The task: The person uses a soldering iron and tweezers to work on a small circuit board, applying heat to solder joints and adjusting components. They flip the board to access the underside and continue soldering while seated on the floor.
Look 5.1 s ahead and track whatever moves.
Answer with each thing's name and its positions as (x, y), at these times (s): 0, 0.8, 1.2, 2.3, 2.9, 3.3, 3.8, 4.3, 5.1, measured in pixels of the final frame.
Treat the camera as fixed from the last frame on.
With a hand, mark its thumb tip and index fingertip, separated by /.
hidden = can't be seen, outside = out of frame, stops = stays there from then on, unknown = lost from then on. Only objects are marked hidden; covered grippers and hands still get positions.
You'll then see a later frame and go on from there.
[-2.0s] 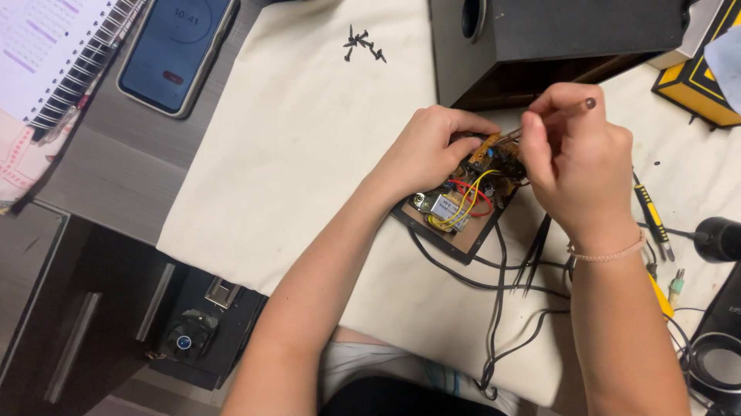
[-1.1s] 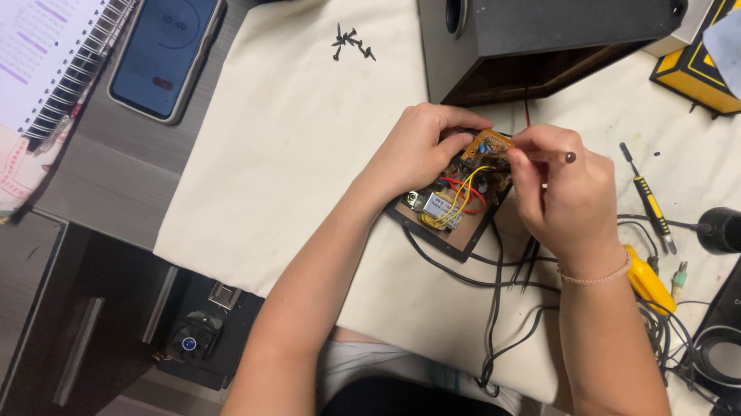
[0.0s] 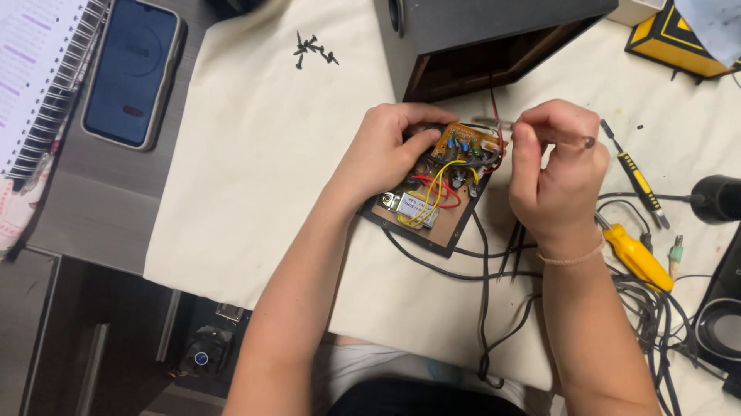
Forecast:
thin pinkish-handled paintbrush: (537, 132) (653, 201) (587, 217) stops
black tweezers: (513, 245) (513, 245) (521, 228) (543, 183) (530, 203) (514, 213) (505, 219) (512, 217) (534, 210)
right hand: (530, 126)/(532, 120) (618, 153)/(635, 197) (505, 222)/(534, 244) (497, 156)/(507, 141) (475, 162)/(485, 160) (467, 166)/(470, 166) (465, 169)/(465, 171) (468, 167)/(470, 167) (483, 166)/(487, 168)

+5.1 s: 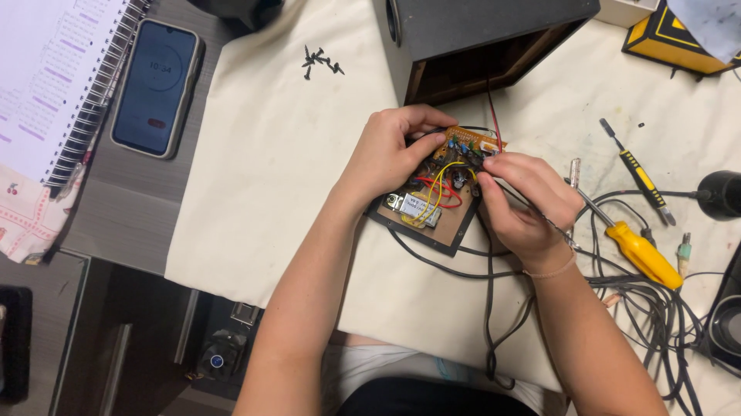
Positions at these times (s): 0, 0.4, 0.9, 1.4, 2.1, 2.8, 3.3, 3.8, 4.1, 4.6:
thin pinkish-handled paintbrush: (573, 206) (573, 206) (573, 206) (573, 206) (573, 206) (573, 206) (573, 206) (573, 206) (573, 206) (590, 228)
black tweezers: (527, 205) (528, 206) (528, 202) (518, 205) (531, 195) (533, 187) (530, 194) (525, 196) (664, 186) (613, 175)
right hand: (481, 166)/(485, 168) (484, 166)/(486, 170) (483, 164)/(481, 168) (475, 167)/(475, 168) (483, 159)/(487, 159) (483, 156)/(487, 157) (480, 161)/(482, 164) (477, 166)/(483, 164) (636, 160)/(642, 167) (583, 201)/(605, 205)

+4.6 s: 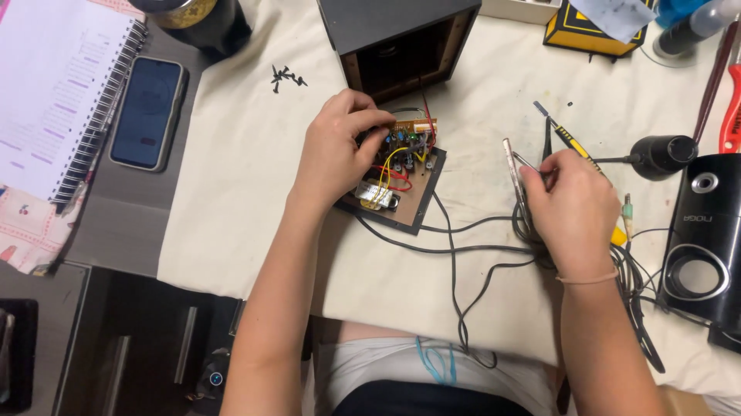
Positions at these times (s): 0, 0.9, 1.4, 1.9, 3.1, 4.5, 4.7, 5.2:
thin pinkish-handled paintbrush: (516, 185) (536, 168) (457, 163) (422, 163) (412, 159) (410, 187) (416, 185) (419, 184)
black tweezers: (548, 148) (520, 166) stops
left hand: (382, 129)/(395, 121) (390, 127)/(395, 121) (395, 112)/(401, 104) (397, 110)/(404, 108) stops
right hand: (526, 174)/(547, 176) (523, 167)/(529, 167) (455, 169)/(449, 165) (418, 165)/(410, 163) (430, 158)/(425, 157) (409, 192)/(413, 191) stops

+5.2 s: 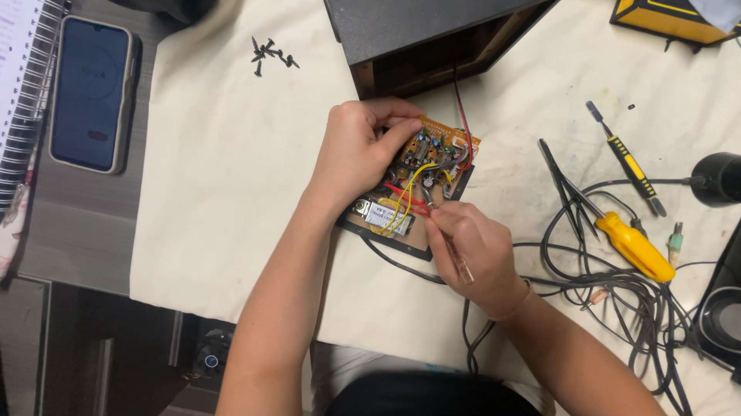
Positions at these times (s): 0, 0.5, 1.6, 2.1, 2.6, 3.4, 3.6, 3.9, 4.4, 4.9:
thin pinkish-handled paintbrush: (447, 237) (478, 247) (470, 232) (463, 208) (483, 231) (429, 122) (439, 127) (427, 105) (507, 150) (463, 220)
circuit board on speaker back panel: (412, 181) (412, 182) (410, 190) (410, 190) (410, 190) (387, 197) (381, 201) (390, 196) (396, 188) (401, 188)
right hand: (427, 220)/(432, 222) (459, 223)/(459, 228) (450, 209)/(447, 206) (447, 199)/(441, 189) (468, 231)/(451, 210) (409, 122)/(418, 125) (416, 120)/(428, 129) (403, 111)/(405, 119) (504, 150)/(486, 139) (451, 198)/(438, 188)

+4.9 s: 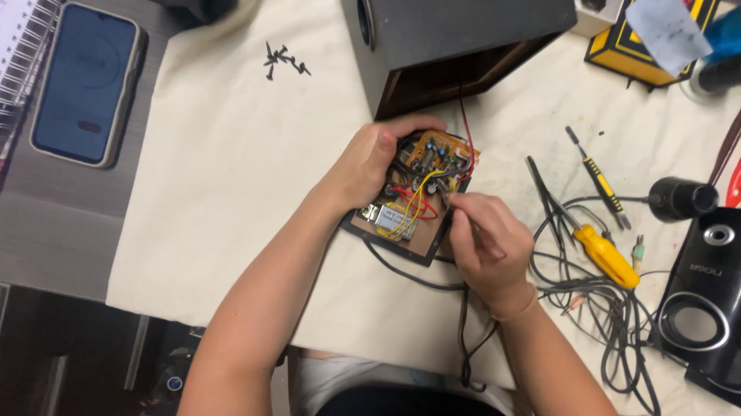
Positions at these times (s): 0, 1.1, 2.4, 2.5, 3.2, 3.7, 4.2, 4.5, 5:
thin pinkish-handled paintbrush: (472, 225) (466, 226) (454, 245) (468, 243) (469, 244) (514, 302) (578, 103) stops
black tweezers: (549, 206) (549, 206) (549, 206) (549, 206) (549, 206) (549, 206) (547, 196) (587, 205) (532, 243)
left hand: (379, 130)/(446, 124) (395, 132)/(447, 125) (397, 131)/(452, 128) (398, 132)/(452, 129) (404, 133)/(453, 129) (406, 136)/(454, 133) (414, 140)/(452, 136) (413, 139)/(451, 137) (408, 132)/(451, 127)
right hand: (461, 204)/(449, 195) (455, 212)/(445, 201) (440, 234)/(435, 228) (456, 237)/(449, 229) (459, 243)/(451, 233) (505, 276)/(490, 271) (537, 194)/(554, 190) (567, 199)/(572, 204) (488, 225)/(498, 206)

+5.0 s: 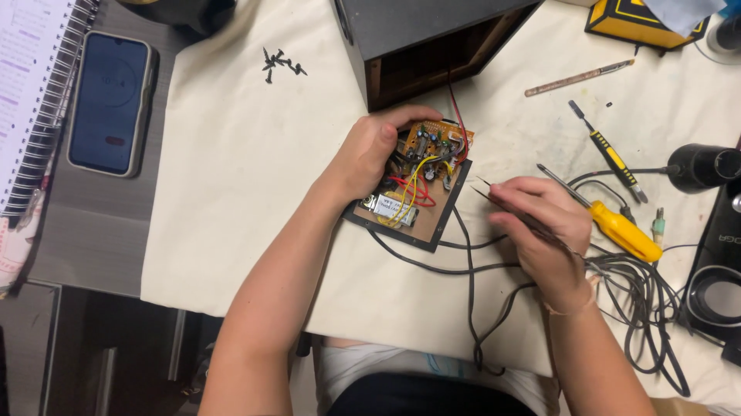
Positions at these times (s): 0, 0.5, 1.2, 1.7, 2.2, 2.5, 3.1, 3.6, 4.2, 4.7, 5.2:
thin pinkish-handled paintbrush: (579, 77) (579, 77) (579, 77) (579, 77) (579, 77) (579, 77) (579, 77) (579, 77) (579, 77) (579, 77) (622, 81)
black tweezers: (533, 223) (497, 226) (480, 221) (470, 234) (526, 249) (546, 170) (524, 193) stops
left hand: (389, 119)/(441, 112) (438, 151)/(443, 115) (442, 185)/(442, 116) (441, 178)/(441, 117) (439, 173)/(445, 115) (434, 174)/(435, 103) (407, 130)/(430, 120) (409, 126)/(428, 112) (408, 124)/(417, 125) (407, 123)/(427, 111) (414, 121)/(426, 114)
right hand: (486, 207)/(495, 187) (448, 202)/(459, 196) (446, 195)/(452, 197) (440, 205)/(446, 208) (481, 212)/(488, 212) (533, 173)/(545, 181) (574, 171)/(579, 175) (615, 155)/(617, 146) (718, 208)/(713, 173) (606, 112)/(595, 83) (608, 77)/(618, 80)

